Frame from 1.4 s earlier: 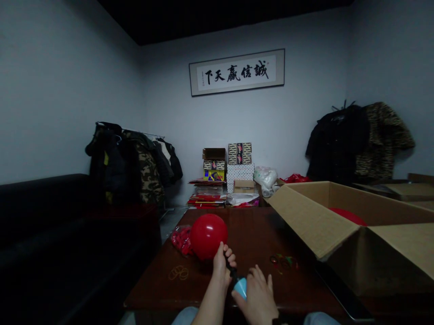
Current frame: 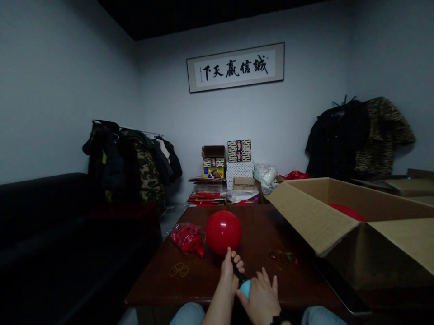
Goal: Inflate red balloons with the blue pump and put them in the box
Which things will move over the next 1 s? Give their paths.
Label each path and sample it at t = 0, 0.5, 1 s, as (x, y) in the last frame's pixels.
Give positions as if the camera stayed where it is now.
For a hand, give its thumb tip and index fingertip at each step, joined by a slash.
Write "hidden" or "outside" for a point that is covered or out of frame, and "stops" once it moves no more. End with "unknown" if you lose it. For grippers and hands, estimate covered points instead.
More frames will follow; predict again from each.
inflated red balloon: (223, 232) (217, 244) (219, 243)
blue hand pump: (245, 286) (244, 295) (250, 308)
right hand: (243, 290)/(251, 285) (242, 293)/(250, 294) (249, 309)/(258, 306)

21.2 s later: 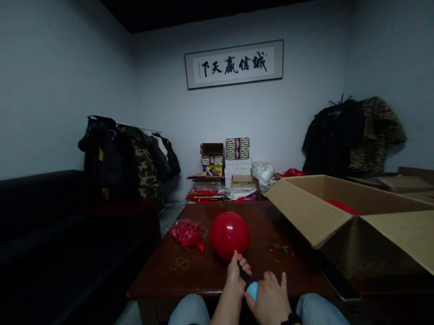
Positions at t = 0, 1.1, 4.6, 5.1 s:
inflated red balloon: (229, 236) (217, 224) (225, 237) (216, 236)
blue hand pump: (252, 287) (270, 309) (250, 304) outside
left hand: (236, 248)/(239, 259) (225, 227)/(227, 238) (234, 253)/(237, 263) (228, 245)/(230, 254)

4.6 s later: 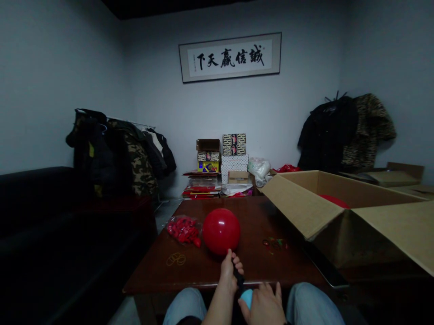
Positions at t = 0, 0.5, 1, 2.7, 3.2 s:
inflated red balloon: (222, 232) (213, 231) (221, 234) (225, 235) (229, 234)
blue hand pump: (245, 295) (259, 321) (254, 306) (253, 306) (251, 303)
left hand: (230, 248)/(233, 257) (225, 240)/(226, 248) (231, 247)/(234, 257) (235, 254)/(237, 265) (235, 252)/(237, 263)

